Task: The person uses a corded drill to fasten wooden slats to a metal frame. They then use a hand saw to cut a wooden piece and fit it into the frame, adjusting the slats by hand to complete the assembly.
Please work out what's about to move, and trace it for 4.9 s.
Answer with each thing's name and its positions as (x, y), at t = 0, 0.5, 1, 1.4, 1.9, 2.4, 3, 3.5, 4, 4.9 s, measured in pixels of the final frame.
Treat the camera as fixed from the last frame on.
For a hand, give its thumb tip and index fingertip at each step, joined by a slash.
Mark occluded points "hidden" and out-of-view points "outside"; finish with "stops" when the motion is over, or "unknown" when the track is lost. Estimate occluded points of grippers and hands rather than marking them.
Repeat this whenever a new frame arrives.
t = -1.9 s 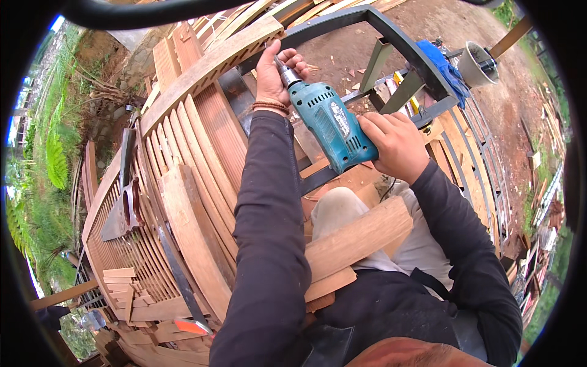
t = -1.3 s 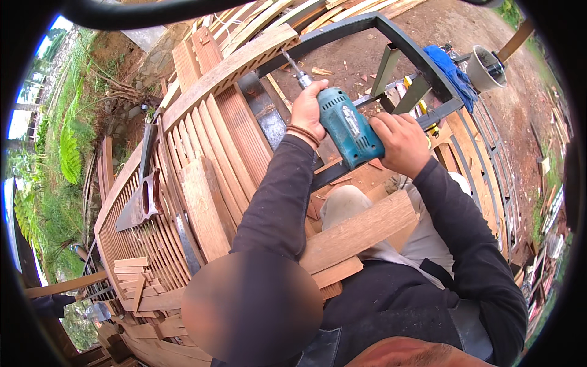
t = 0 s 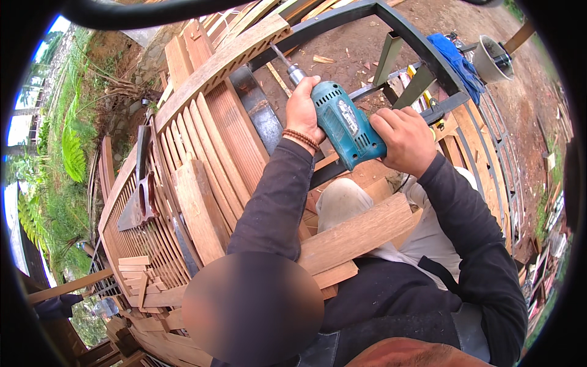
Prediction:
teal corded electric drill: (345, 122) (345, 121) (344, 120) (342, 120) (338, 121) (336, 120) (327, 114) (330, 117) (331, 111) (335, 106)
left hand: (314, 77)/(324, 84) (310, 77)/(328, 84) (310, 75)/(324, 80) (310, 74)/(323, 80) (305, 74)/(321, 82) (304, 73)/(318, 81) (219, 59)/(216, 70) (219, 51)/(208, 57) stops
right hand: (382, 137)/(376, 125) (382, 137)/(375, 125) (382, 135)/(374, 121) (381, 135)/(373, 122) (374, 139)/(368, 127) (374, 140)/(367, 125) (365, 139)/(358, 117) (368, 144)/(366, 122) (366, 139)/(365, 115) (376, 132)/(366, 106)

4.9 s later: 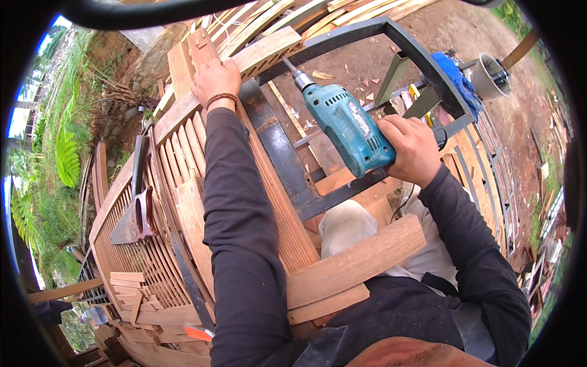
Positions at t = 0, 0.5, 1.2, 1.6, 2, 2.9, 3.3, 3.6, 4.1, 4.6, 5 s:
teal corded electric drill: (348, 127) (347, 124) (347, 123) (346, 122) (342, 124) (352, 112) (358, 113) (356, 119) (344, 126) (336, 124) (338, 118)
right hand: (387, 154)/(380, 128) (386, 152)/(381, 126) (388, 150)/(382, 128) (383, 154)/(379, 130) (381, 157)/(375, 130) (387, 145)/(381, 119) (394, 140)/(386, 117) (392, 139)/(385, 121) (383, 153)/(377, 132) (370, 163)/(367, 135) (373, 156)/(369, 130)

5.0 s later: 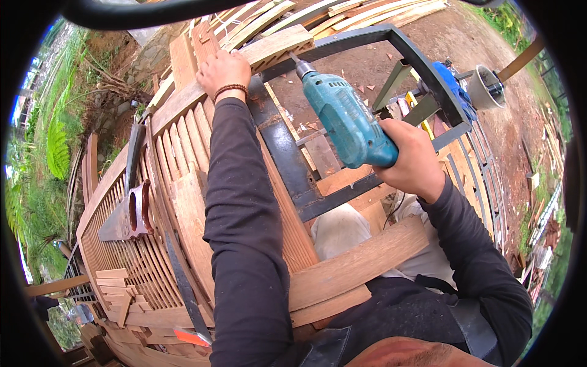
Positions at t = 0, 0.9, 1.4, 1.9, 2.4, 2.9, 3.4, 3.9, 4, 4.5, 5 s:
teal corded electric drill: (346, 118) (364, 106) (342, 117) (350, 110) (360, 120) (343, 126) (350, 121) (357, 117) (357, 116) (353, 116) (346, 116)
right hand: (378, 158)/(376, 132) (395, 145)/(389, 122) (376, 156)/(376, 134) (383, 153)/(380, 133) (396, 141)/(390, 122) (381, 158)/(377, 137) unknown

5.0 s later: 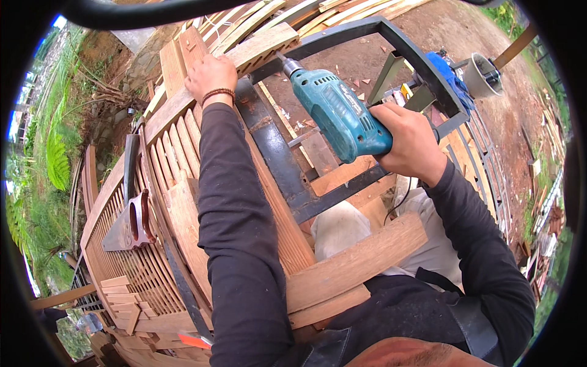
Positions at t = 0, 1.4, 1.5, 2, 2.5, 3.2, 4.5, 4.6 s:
teal corded electric drill: (337, 113) (332, 123) (329, 123) (338, 107) (354, 106) (323, 119) (345, 104) (346, 102)
right hand: (378, 144)/(371, 119) (372, 151)/(366, 133) (373, 154)/(366, 133) (382, 135)/(372, 113) (386, 130)/(380, 108) (363, 154)/(363, 133) (379, 139)/(374, 115) (382, 136)/(376, 113)

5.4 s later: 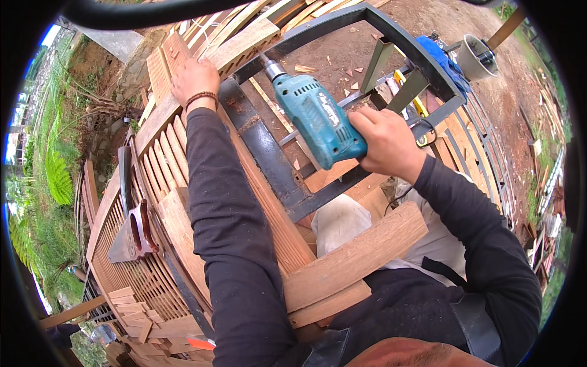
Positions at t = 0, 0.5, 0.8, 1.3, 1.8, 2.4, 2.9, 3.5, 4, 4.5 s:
teal corded electric drill: (317, 118) (318, 100) (326, 88) (333, 107) (317, 104) (335, 104) (313, 114) (324, 118) (333, 123) (321, 112)
left hand: (202, 59)/(191, 66) (204, 58)/(193, 65) (202, 59)/(192, 65) (203, 59)/(192, 65) (203, 58)/(192, 65) (203, 58)/(192, 65) (202, 58)/(192, 65) (203, 57)/(191, 64) (188, 53)/(177, 60) (194, 53)/(184, 61)
right hand: (360, 144)/(353, 125) (368, 125)/(363, 107) (375, 114)/(362, 92) (373, 125)/(366, 108) (363, 131)/(354, 107) (374, 124)/(364, 103) (356, 141)/(349, 118) (366, 141)/(357, 120) (376, 139)/(365, 116) (362, 134)/(354, 110)

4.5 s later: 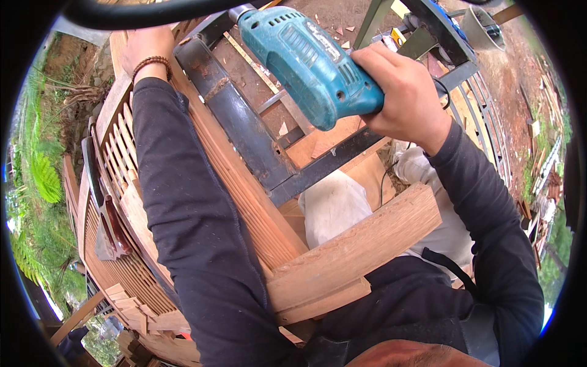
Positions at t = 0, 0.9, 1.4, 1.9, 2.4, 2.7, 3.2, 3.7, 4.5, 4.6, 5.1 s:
teal corded electric drill: (307, 66) (338, 87) (342, 101) (329, 90) (318, 81) (319, 78) (307, 58) (329, 61) (338, 43) (340, 41) (332, 53)
left hand: (155, 17)/(146, 29) (149, 21)/(140, 29) (139, 27)/(131, 35) (137, 28)/(129, 38) (146, 24)/(138, 34) (149, 23)/(142, 34) (158, 23)/(149, 32) (164, 20)/(155, 28) stops
right hand: (361, 94)/(352, 63) (400, 106)/(386, 75) (398, 119)/(390, 85) (389, 105)/(374, 76) (371, 87)/(369, 77) (376, 90)/(370, 73) (374, 100)/(361, 54) (391, 92)/(373, 48) (393, 64)/(379, 39) (392, 62)/(379, 38) (383, 75)/(374, 54)

